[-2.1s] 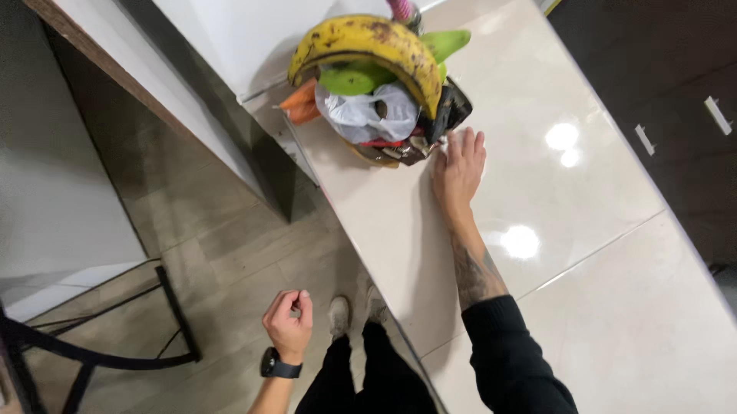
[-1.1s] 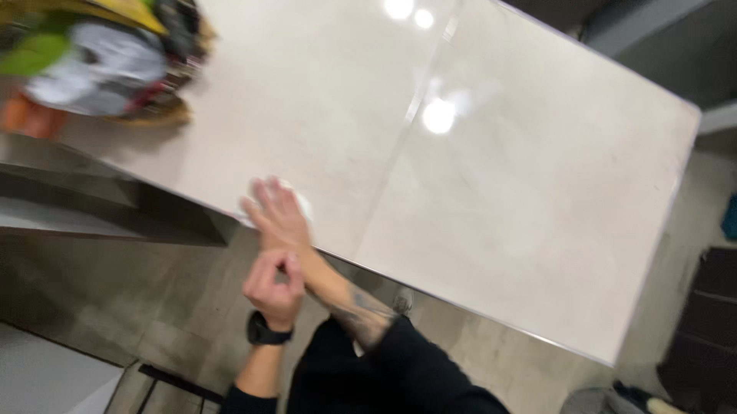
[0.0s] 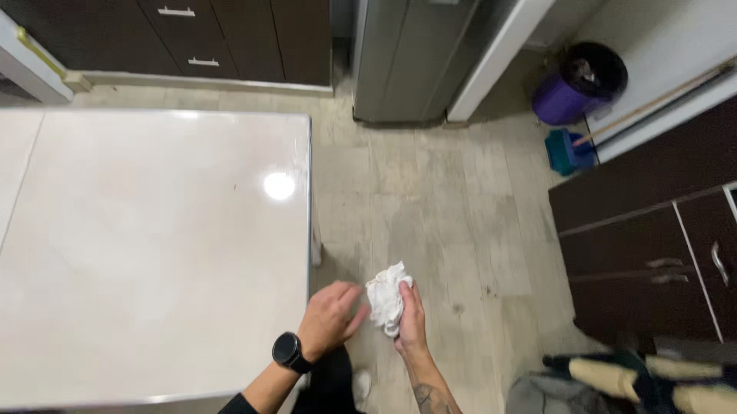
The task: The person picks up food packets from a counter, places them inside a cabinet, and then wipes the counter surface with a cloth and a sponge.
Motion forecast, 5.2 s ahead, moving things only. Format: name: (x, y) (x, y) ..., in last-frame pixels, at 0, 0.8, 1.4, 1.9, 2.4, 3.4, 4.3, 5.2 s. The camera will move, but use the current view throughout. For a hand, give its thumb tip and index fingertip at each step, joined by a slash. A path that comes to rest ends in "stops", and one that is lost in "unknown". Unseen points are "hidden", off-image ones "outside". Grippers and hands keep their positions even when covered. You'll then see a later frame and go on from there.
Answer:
white cloth: (388, 297) (376, 61) outside outside outside (216, 16) (235, 113) (248, 113)
green sponge: hidden outside outside outside outside (151, 1) (82, 174) (133, 158)
left hand: (366, 304)/(360, 293) (377, 45)/(361, 27) outside outside outside (220, 9)/(211, 21) (239, 104)/(235, 119) (246, 110)/(251, 120)
right hand: (401, 283)/(398, 272) (381, 60)/(374, 63) outside outside outside outside/(136, 5) (117, 169)/(103, 184) (162, 151)/(158, 166)

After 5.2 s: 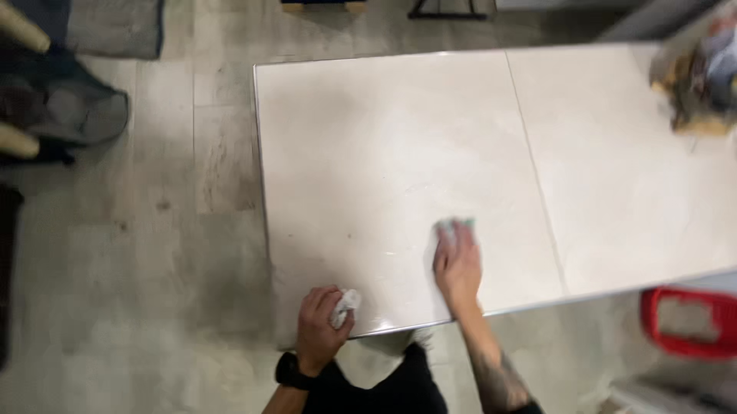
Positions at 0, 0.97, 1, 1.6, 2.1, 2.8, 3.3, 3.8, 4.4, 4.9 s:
white cloth: (346, 306) (224, 283) (220, 289) (165, 185) (206, 81) (311, 97) outside outside (598, 21) (626, 84)
green sponge: (455, 230) (380, 304) (380, 299) (296, 202) (301, 148) (415, 166) (426, 96) (490, 42) (577, 80) (643, 93)
fruit basket with plantains and packets: (702, 83) (702, 83) (702, 83) (702, 83) (702, 83) (702, 83) (702, 83) (702, 83) (702, 83) (703, 108)
left hand: (348, 309)/(341, 297) (227, 288)/(232, 275) (223, 293)/(228, 280) (169, 184)/(184, 184) (210, 81)/(220, 80) (305, 103)/(317, 103) (362, 4)/(373, 4) outside (628, 24)/(642, 24) (653, 89)/(668, 97)
right hand: (435, 250)/(431, 228) (372, 294)/(383, 281) (365, 288)/(380, 272) (295, 212)/(313, 201) (299, 167)/(314, 155) (400, 172)/(420, 174) (404, 113)/(426, 117) (470, 64)/(482, 81) (536, 99)/(561, 96) (595, 107)/(618, 108)

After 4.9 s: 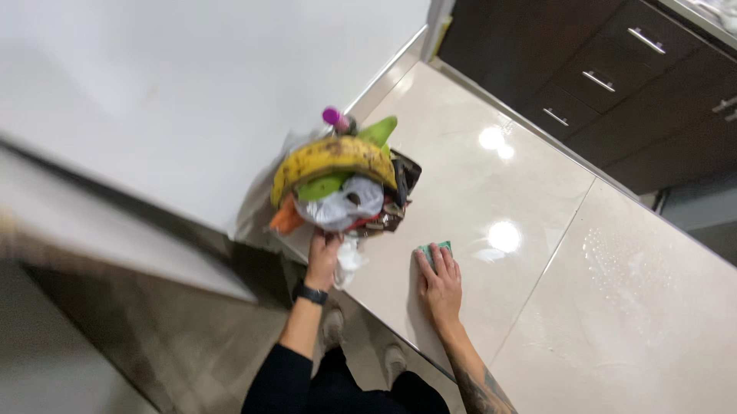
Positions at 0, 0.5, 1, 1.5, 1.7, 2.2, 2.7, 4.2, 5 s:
white cloth: (348, 260) (369, 238) (401, 192) (339, 295) (315, 320) (315, 322) (320, 337) (405, 367) (455, 299)
green sponge: (434, 253) (424, 242) (427, 239) (379, 176) (327, 209) (312, 222) (307, 227) (423, 253) (527, 293)
fruit basket with plantains and packets: (343, 187) (366, 166) (402, 116) (403, 109) stops
left hand: (341, 236)/(329, 217) (360, 213)/(361, 198) (400, 166)/(402, 172) (347, 259)/(344, 243) (321, 286)/(319, 271) (324, 291)/(323, 279) (331, 308)/(334, 302) (408, 339)/(413, 340) (457, 282)/(462, 284)
right hand: (424, 272)/(416, 254) (412, 262)/(408, 241) (412, 260)/(408, 238) (363, 198)/(359, 178) (329, 222)/(319, 214) (322, 226)/(318, 231) (314, 243)/(301, 229) (411, 278)/(415, 259) (512, 306)/(514, 283)

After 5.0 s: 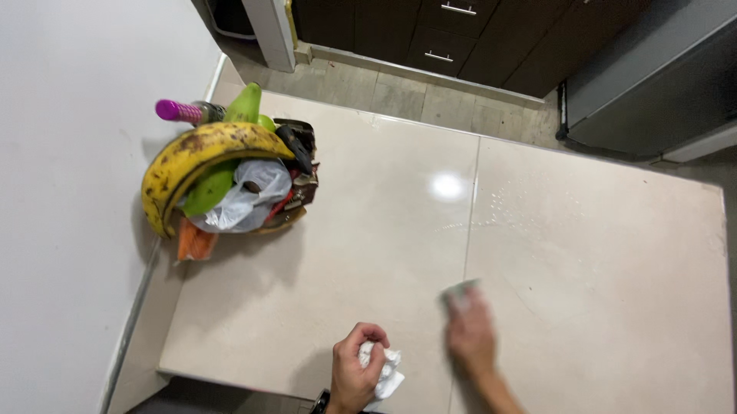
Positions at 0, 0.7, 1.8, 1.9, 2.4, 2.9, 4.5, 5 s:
white cloth: (382, 368) (362, 337) (323, 359) (322, 357) (346, 356) (379, 378) outside (697, 369)
green sponge: (462, 293) hidden (358, 116) (345, 112) (318, 231) (508, 287) (682, 335) (640, 195)
left hand: (378, 346)/(385, 345) (353, 325)/(360, 322) (320, 356)/(328, 350) (317, 357)/(328, 350) (341, 338)/(349, 333) (379, 350)/(386, 349) outside unknown
right hand: (454, 313)/(446, 289) (331, 187)/(321, 163) (352, 123)/(353, 111) (339, 128)/(337, 114) (326, 249)/(315, 231) (492, 297)/(499, 273) (689, 353)/(676, 342) (631, 208)/(613, 198)

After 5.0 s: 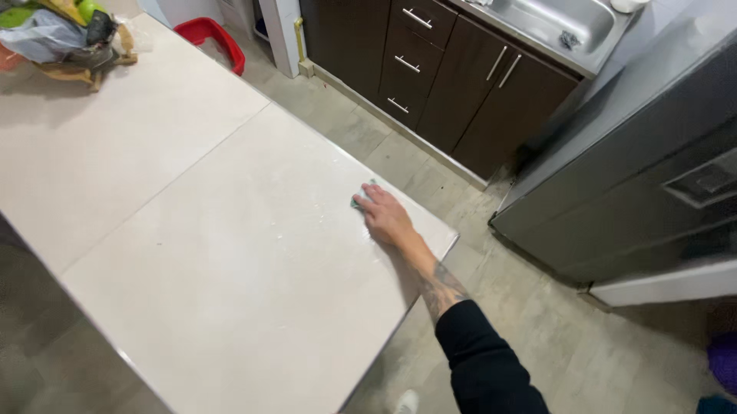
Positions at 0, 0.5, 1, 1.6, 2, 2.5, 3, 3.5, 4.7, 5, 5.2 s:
white cloth: (313, 375) (462, 288) (527, 86) (527, 34) outside (495, 53) (532, 211) (505, 327) (448, 347) (402, 267) (409, 240)
green sponge: (365, 195) (377, 177) (500, 48) (541, 56) (551, 33) (551, 33) hidden hidden hidden hidden hidden
right hand: (366, 212)/(353, 196) (381, 188)/(363, 184) (501, 61)/(489, 51) (543, 53)/(534, 55) outside (483, 46)/(479, 43) (523, 187)/(489, 208) (440, 307)/(438, 312) (463, 272)/(474, 283) (404, 265)/(421, 234) (393, 226)/(412, 197)

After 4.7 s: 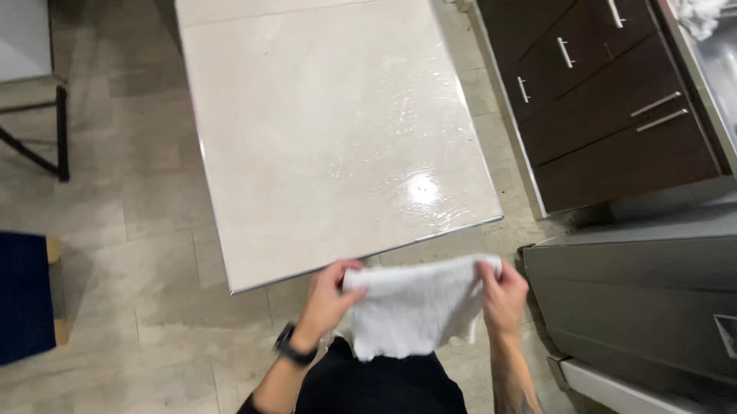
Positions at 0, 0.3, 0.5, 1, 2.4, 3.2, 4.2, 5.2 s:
white cloth: (417, 305) (425, 225) (447, 209) (436, 147) (283, 237) (259, 128) outside outside
left hand: (366, 291)/(360, 266) (426, 246)/(418, 218) (442, 219)/(436, 191) (458, 171)/(427, 139) (262, 263)/(251, 224) (228, 138)/(230, 105) outside outside
right hand: (474, 260)/(476, 275) (427, 226)/(460, 212) (441, 189)/(476, 177) (410, 124)/(411, 97) (280, 207)/(310, 182) (259, 95)/(293, 82) outside outside

